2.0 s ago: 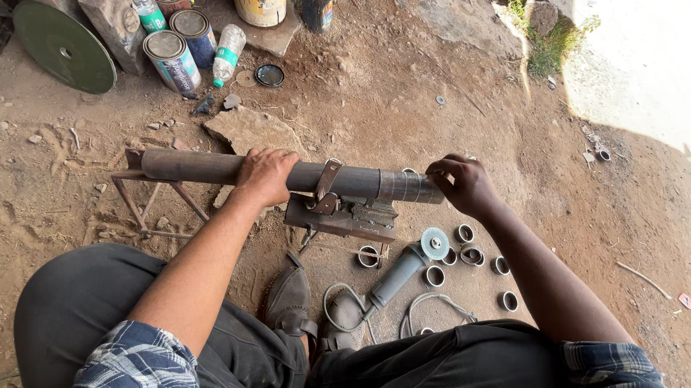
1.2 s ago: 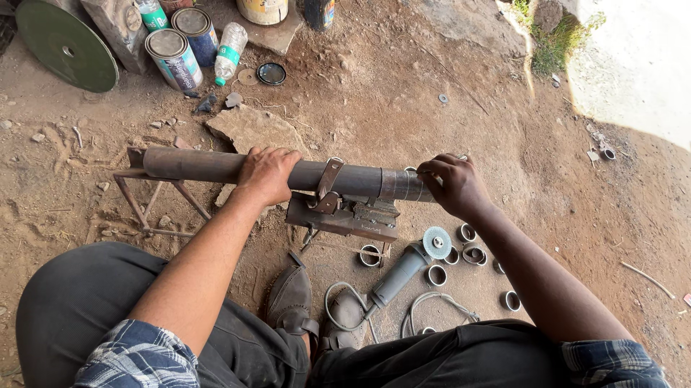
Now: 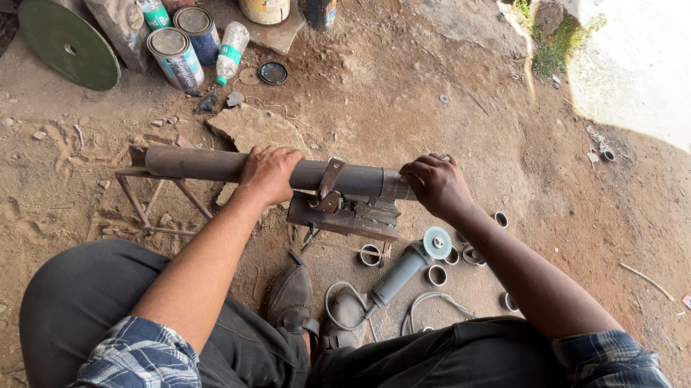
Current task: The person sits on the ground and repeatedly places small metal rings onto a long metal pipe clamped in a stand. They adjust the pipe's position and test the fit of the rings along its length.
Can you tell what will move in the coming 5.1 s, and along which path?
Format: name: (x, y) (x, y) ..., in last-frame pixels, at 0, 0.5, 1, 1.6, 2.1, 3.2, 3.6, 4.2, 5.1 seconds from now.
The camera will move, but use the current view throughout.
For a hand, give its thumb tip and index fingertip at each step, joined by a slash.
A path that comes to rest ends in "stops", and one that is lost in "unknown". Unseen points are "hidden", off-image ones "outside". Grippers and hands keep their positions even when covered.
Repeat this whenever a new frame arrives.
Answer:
long dark metal pipe: (298, 175) (298, 175) (298, 174) (301, 174) (317, 188) (317, 188) (317, 188) (315, 176) (317, 180)
left hand: (280, 186)/(299, 156) (279, 187)/(299, 155) (278, 186)/(297, 156) (277, 185)/(296, 156) (290, 196)/(293, 145) (49, 309)/(103, 282) (151, 249)/(152, 241) (294, 199)/(309, 165) (291, 193)/(306, 169)
right hand: (407, 176)/(404, 173) (405, 176)/(404, 173) (409, 176)/(406, 174) (417, 171)/(417, 170) (471, 176)/(472, 175) (505, 194)/(502, 189) (471, 186)/(467, 184) (409, 164)/(407, 162) (406, 170)/(404, 166)

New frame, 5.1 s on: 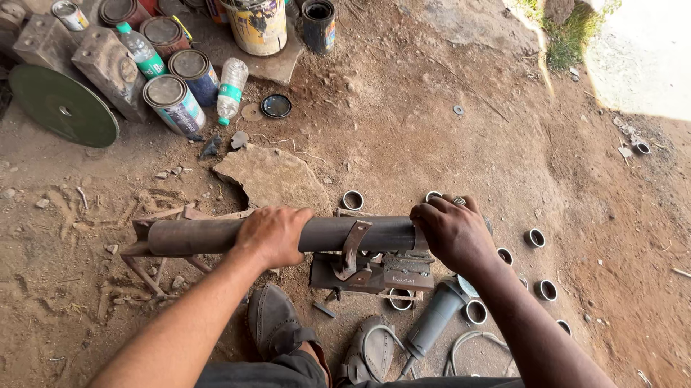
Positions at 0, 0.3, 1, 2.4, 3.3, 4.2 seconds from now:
left hand: (290, 250)/(304, 219) (290, 239)/(306, 213) (281, 238)/(302, 213) (300, 247)/(305, 210) (291, 249)/(297, 217) (293, 251)/(292, 226)

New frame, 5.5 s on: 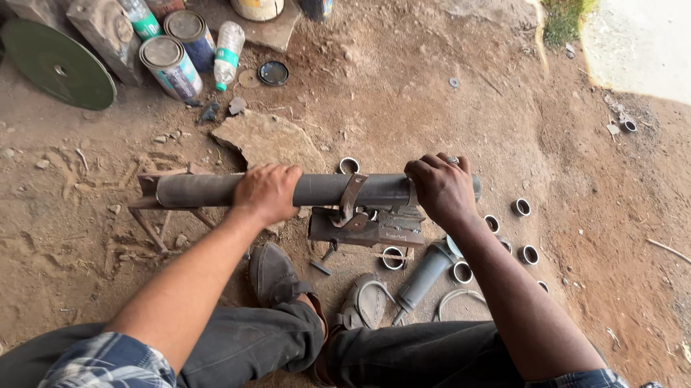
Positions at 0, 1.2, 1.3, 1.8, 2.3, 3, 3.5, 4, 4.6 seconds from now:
right hand: (412, 176)/(408, 173) (411, 176)/(408, 172) (411, 174)/(409, 172) (410, 175)/(408, 171) (413, 176)/(408, 173) (414, 177)/(410, 173) (413, 179)/(408, 172) (413, 177)/(406, 173) (493, 153)/(492, 147)

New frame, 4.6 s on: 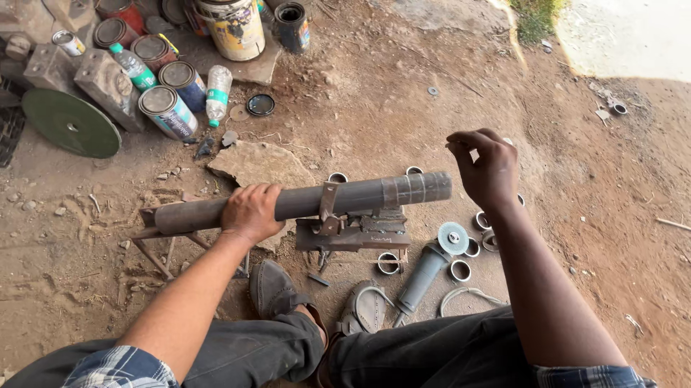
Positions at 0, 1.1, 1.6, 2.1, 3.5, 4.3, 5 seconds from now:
long dark metal pipe: (304, 203) (301, 199) (299, 199) (298, 197) (304, 195) (325, 198) (314, 200)
small white chalk piece: (448, 144) (433, 173) (428, 176) (405, 178) (426, 157) (415, 187) (313, 145)
left hand: (280, 221)/(277, 188) (278, 222)/(273, 187) (277, 221)/(269, 186) (282, 219)/(274, 181) (278, 213)/(280, 179) (389, 202)/(387, 176) (310, 148)/(307, 158)
right hand: (452, 143)/(450, 138) (435, 176)/(434, 166) (430, 179)/(429, 170) (408, 182)/(407, 178) (429, 156)/(427, 149) (417, 187)/(416, 182) (396, 200)/(396, 177)

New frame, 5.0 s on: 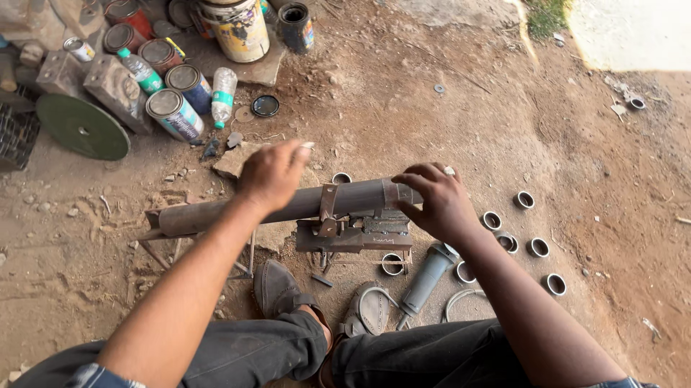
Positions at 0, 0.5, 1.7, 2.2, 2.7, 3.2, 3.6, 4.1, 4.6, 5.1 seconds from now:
small white chalk piece: (308, 145) (284, 168) (290, 180) (291, 172) (286, 175) (292, 168) (292, 172) (293, 171) (288, 176) (290, 178)
left hand: (304, 149)/(302, 159) (282, 171)/(281, 177) (287, 184)/(285, 180) (287, 169)/(287, 167) (282, 178)/(281, 177) (288, 171)/(289, 177) (289, 174)/(287, 171) (288, 175)/(287, 170) (284, 180)/(283, 181) (286, 179)/(284, 175)
right hand: (392, 203)/(392, 179) (375, 226)/(376, 171) (372, 244)/(381, 182) (374, 254)/(379, 200) (368, 253)/(379, 189) (370, 232)/(378, 177) (378, 263)/(384, 203) (368, 253)/(380, 188) (366, 245)/(380, 188) (373, 239)/(383, 208)

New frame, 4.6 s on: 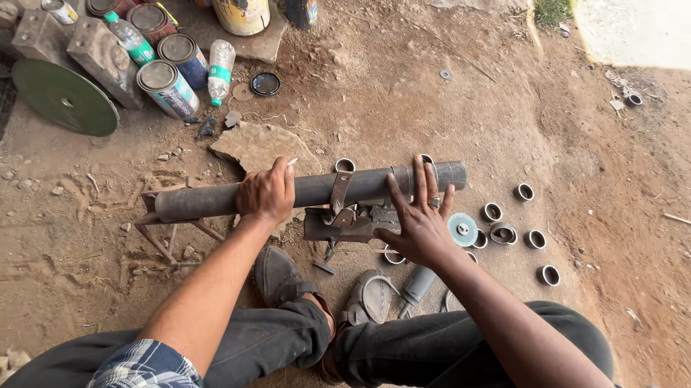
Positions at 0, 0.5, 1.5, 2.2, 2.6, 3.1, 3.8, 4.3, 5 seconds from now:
small white chalk piece: (293, 162) (294, 163) (306, 162) (304, 155) (302, 151) (303, 153) (300, 157) (291, 165) (288, 154)
left hand: (289, 166)/(288, 167) (291, 165)/(287, 160) (302, 161)/(299, 157) (301, 156)/(297, 154) (299, 155)/(296, 151) (298, 157)/(293, 154) (299, 160)/(295, 161) (284, 170)/(284, 173) (284, 160)/(281, 159)
right hand: (376, 234)/(391, 176) (384, 229)/(393, 196) (389, 249)/(395, 185) (387, 249)/(393, 186) (379, 227)/(391, 169) (378, 244)/(394, 184) (397, 209)/(416, 147) (397, 211)/(393, 149) (400, 203)/(395, 158)

